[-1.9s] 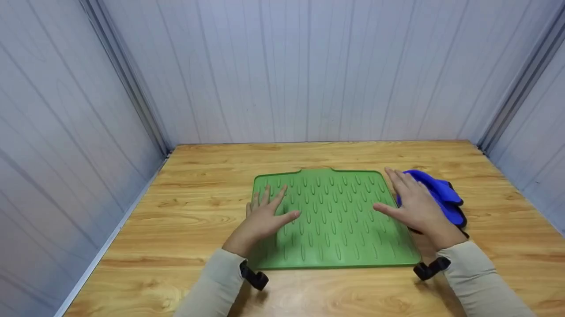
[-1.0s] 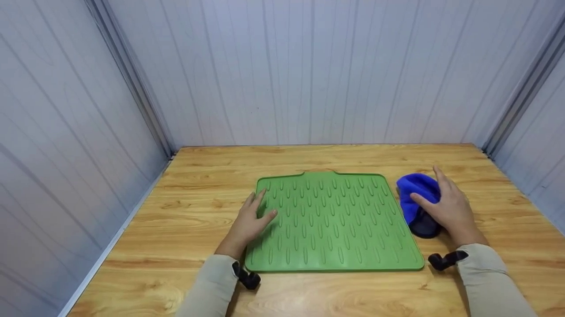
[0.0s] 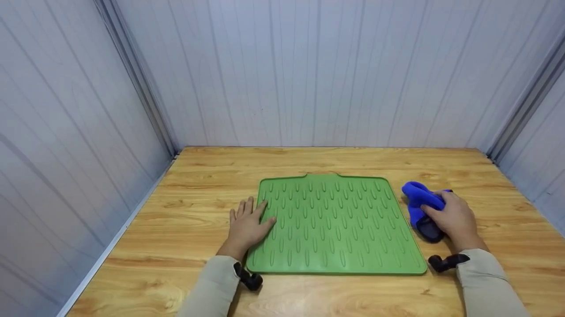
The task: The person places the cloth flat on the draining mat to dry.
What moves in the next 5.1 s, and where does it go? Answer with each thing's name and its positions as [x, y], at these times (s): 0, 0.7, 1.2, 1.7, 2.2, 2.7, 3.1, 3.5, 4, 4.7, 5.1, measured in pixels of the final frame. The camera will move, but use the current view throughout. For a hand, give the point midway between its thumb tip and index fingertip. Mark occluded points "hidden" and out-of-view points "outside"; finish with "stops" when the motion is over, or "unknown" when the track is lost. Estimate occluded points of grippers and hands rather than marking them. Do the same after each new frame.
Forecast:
blue cloth with black trim: [427, 206] [429, 209] [434, 207] [437, 204] [438, 201] [438, 197] [437, 191] [434, 188] [433, 186] [427, 185] [423, 185]
right hand: [424, 198] [429, 196] [436, 191] [442, 187] [446, 185] [446, 181] [446, 175] [443, 173] [442, 171] [434, 170] [431, 170]

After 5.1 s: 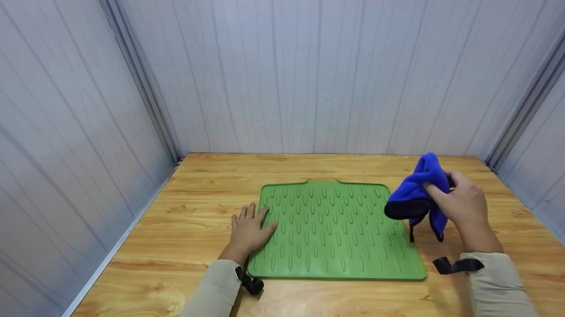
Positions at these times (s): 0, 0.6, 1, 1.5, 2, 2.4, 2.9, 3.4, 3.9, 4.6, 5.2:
blue cloth with black trim: [419, 192] [403, 190] [394, 189] [381, 189] [369, 186] [359, 185] [344, 186] [335, 188] [326, 189] [328, 204] [327, 213]
right hand: [429, 177] [412, 175] [402, 173] [387, 173] [375, 170] [366, 169] [351, 172] [343, 176] [334, 177] [334, 188] [333, 199]

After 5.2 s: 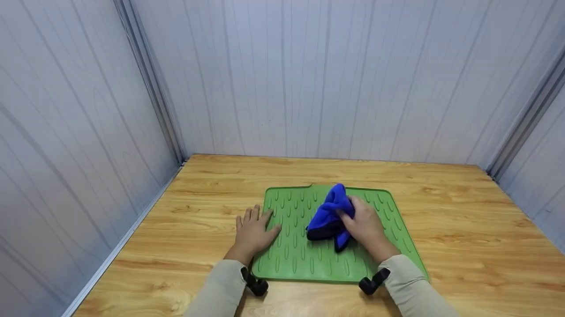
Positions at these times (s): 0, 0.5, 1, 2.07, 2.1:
left hand: [273, 215] [273, 215] [276, 213] [305, 222] [304, 222]
right hand: [338, 203] [337, 209] [338, 203] [355, 217] [355, 217]

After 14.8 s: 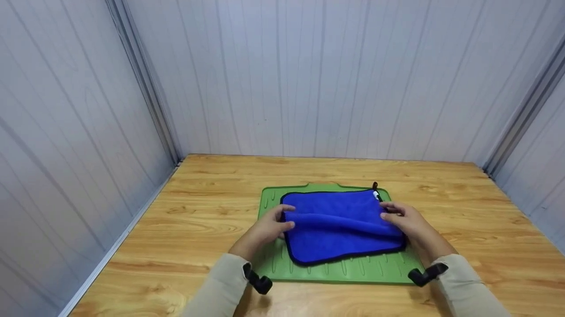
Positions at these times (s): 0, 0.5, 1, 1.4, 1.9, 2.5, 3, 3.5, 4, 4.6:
left hand: [292, 215] [285, 210] [285, 211] [288, 220] [283, 208] [283, 189] [283, 193] [279, 192] [282, 211] [274, 226]
right hand: [377, 207] [378, 213] [377, 216] [379, 215] [376, 211] [371, 187] [369, 194] [370, 193] [373, 213] [381, 236]

